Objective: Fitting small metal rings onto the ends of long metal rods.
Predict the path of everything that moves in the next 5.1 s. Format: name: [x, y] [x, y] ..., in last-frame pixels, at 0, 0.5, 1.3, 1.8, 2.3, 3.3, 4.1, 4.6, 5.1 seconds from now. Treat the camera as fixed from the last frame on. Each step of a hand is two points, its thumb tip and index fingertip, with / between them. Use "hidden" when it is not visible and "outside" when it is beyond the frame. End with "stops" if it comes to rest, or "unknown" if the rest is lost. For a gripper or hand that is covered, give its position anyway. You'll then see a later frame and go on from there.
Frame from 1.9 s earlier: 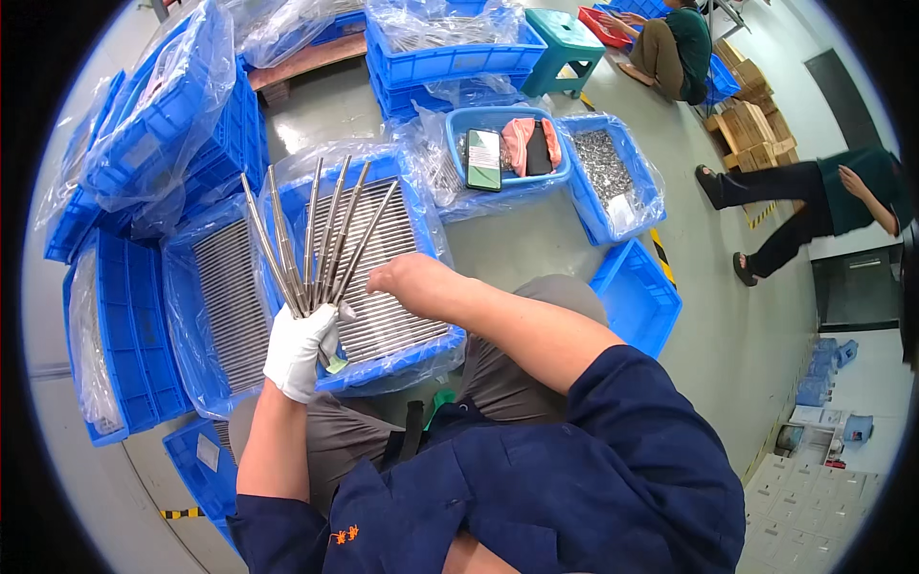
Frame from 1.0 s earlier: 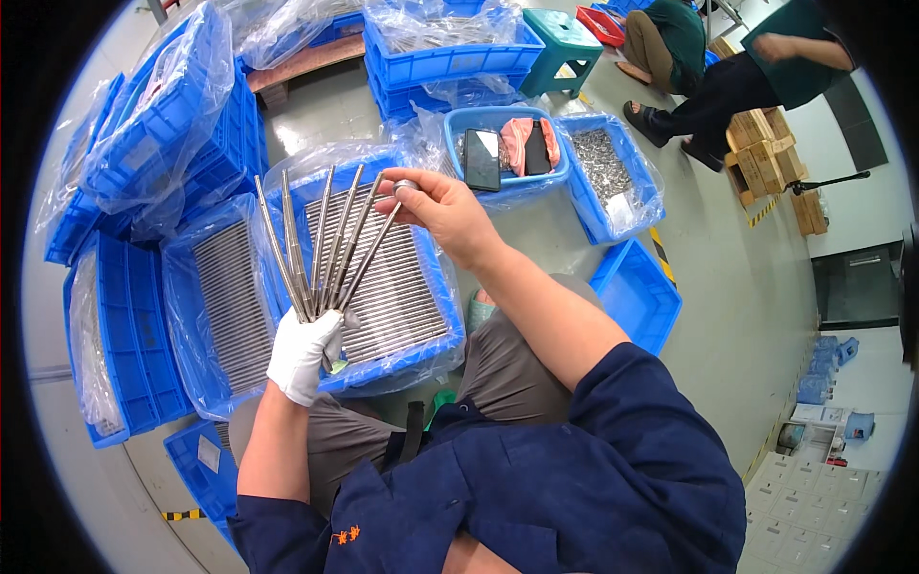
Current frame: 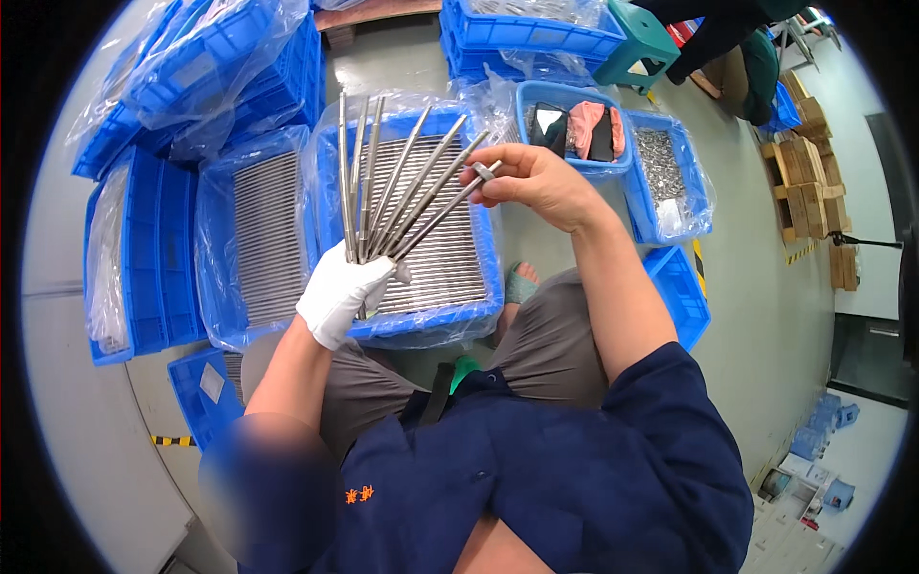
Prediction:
bunch of long metal rods: [393, 198] [403, 207] [413, 219] [413, 209] [414, 220] [418, 234] [445, 259] [455, 270] [477, 303]
small metal ring: [484, 172] [511, 158] [505, 162] [494, 172] [520, 143] [528, 145] [526, 149] [490, 192] [505, 164]
left hand: [398, 263]/[395, 265] [393, 275]/[398, 270] [393, 278]/[396, 270] [397, 267]/[401, 261] [395, 268]/[396, 270] [397, 265]/[396, 288] [423, 295]/[413, 321] [436, 304]/[424, 323] [454, 330]/[442, 339]
right hand: [485, 186]/[466, 161] [515, 171]/[493, 141] [507, 168]/[491, 150] [481, 190]/[473, 171] [520, 145]/[509, 133] [521, 151]/[512, 140] [522, 165]/[505, 146] [491, 216]/[472, 187] [511, 174]/[491, 154]

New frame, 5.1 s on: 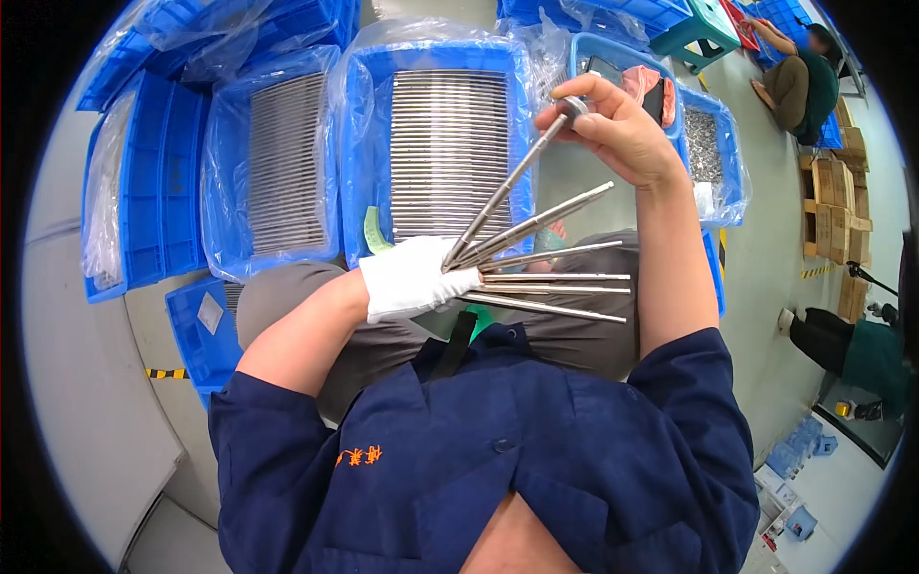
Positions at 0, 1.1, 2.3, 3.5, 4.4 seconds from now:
bunch of long metal rods: [514, 253] [428, 124] [451, 97] [457, 84] hidden
small metal ring: [573, 109] [633, 78] [601, 106] [570, 127] hidden
left hand: [486, 279]/[468, 286] [422, 174]/[415, 173] [449, 104]/[455, 89] [426, 90]/[412, 73] [207, 99]/[220, 78]
right hand: [578, 120]/[557, 95] [643, 82]/[619, 58] [602, 123]/[590, 91] [564, 157]/[553, 112] [314, 527]/[304, 522]

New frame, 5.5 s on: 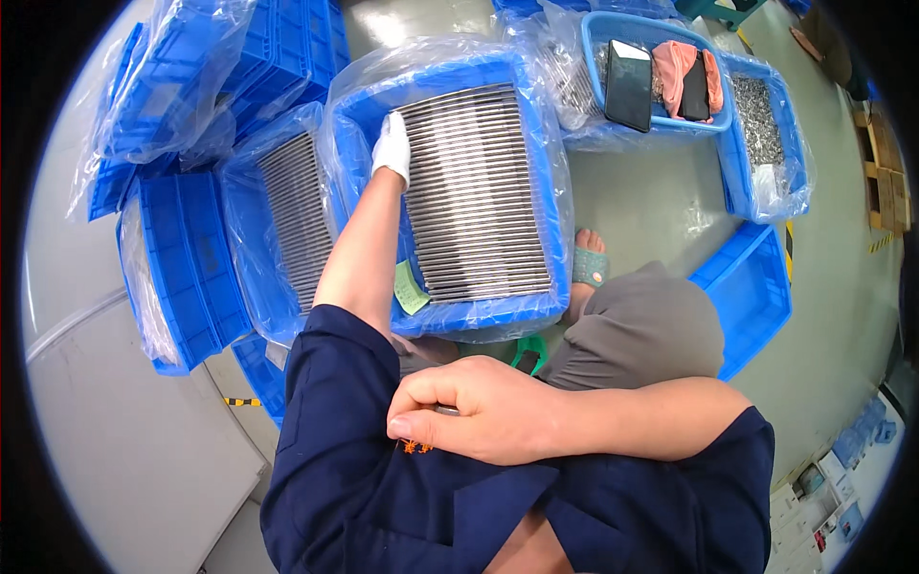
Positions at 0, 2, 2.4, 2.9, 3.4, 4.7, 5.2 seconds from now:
bunch of long metal rods: hidden [339, 268] [342, 277] [267, 271] [417, 307] [421, 217] [418, 212]
left hand: [384, 108]/[402, 123] [312, 275]/[316, 264] [314, 285]/[318, 277] [264, 296]/[262, 295] [439, 385]/[449, 360] [435, 283]/[446, 279] [435, 274]/[440, 288]
right hand: [397, 426]/[400, 429] [392, 373]/[401, 375] [397, 377]/[407, 378] [400, 351]/[399, 355] [386, 322]/[354, 263] [494, 234]/[471, 200] [630, 129]/[599, 79]

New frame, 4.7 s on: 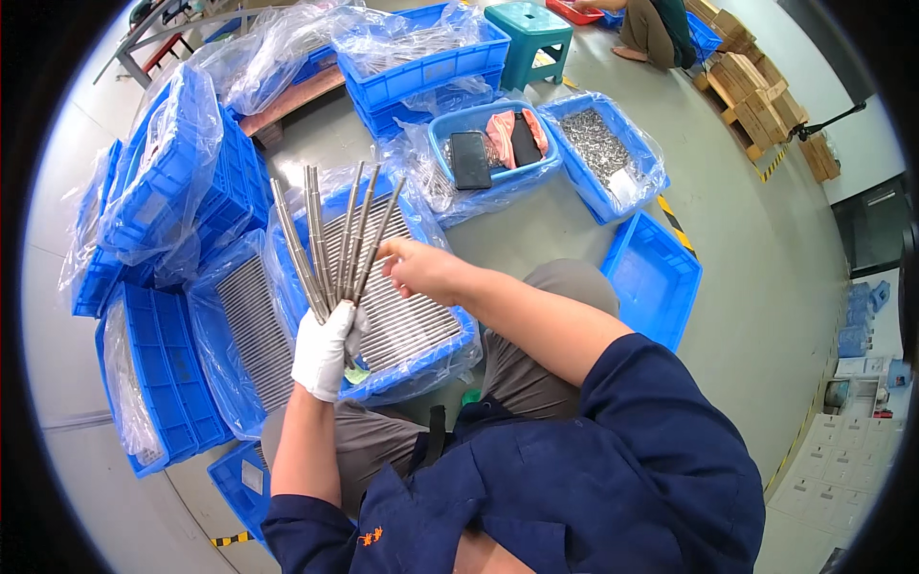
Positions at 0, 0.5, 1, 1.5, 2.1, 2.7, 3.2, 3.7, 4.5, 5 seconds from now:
small metal ring: hidden [423, 163] [418, 174] [426, 206] [436, 197] [429, 189] [416, 218] [412, 192] [425, 194] [442, 195]
bunch of long metal rods: [333, 258] [331, 257] [344, 254] [347, 257] [355, 266] [365, 265] [357, 269] [375, 284] [386, 294] [403, 304]
left hand: [349, 298]/[358, 303] [348, 293]/[356, 310] [363, 297]/[369, 303] [358, 309]/[364, 318] [364, 327]/[370, 329] [365, 324]/[368, 320] [360, 314]/[363, 313] [360, 321]/[371, 330] [373, 332]/[381, 346] [387, 340]/[396, 346]
right hand: [387, 276]/[369, 260] [426, 164]/[406, 148] [412, 181]/[402, 159] [431, 220]/[409, 198] [440, 220]/[417, 191] [428, 198]/[416, 183] [413, 229]/[407, 217] [416, 198]/[403, 190] [430, 214]/[408, 193] [438, 214]/[416, 195]

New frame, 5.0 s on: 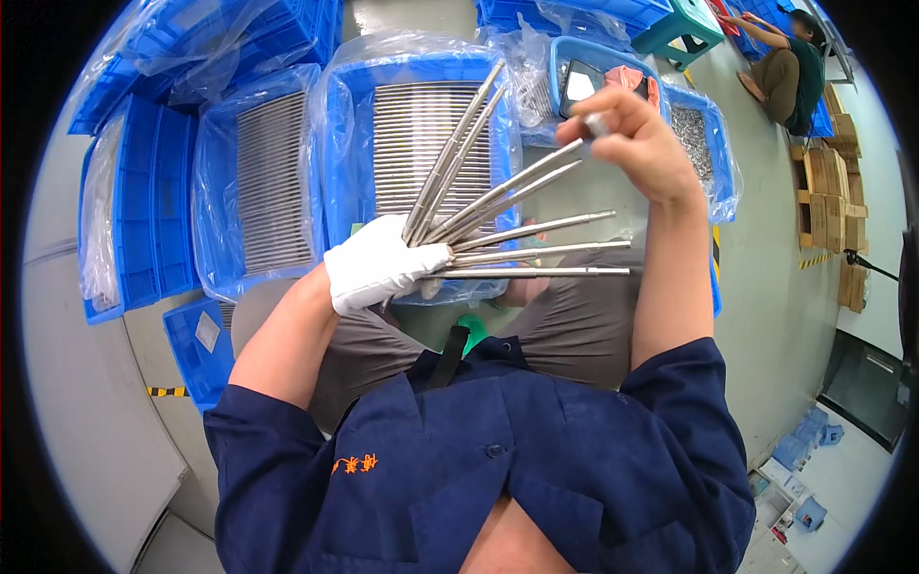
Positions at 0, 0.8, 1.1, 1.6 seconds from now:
small metal ring: [596, 125] [548, 151] [575, 116] [540, 152]
bunch of long metal rods: [481, 215] [507, 263] [509, 268] [504, 273]
left hand: [448, 251]/[449, 259] [467, 294]/[451, 308] [470, 303]/[456, 309] [476, 310]/[458, 315]
right hand: [581, 142]/[565, 108] [547, 179]/[521, 141] [581, 127]/[559, 101] [538, 183]/[520, 142]

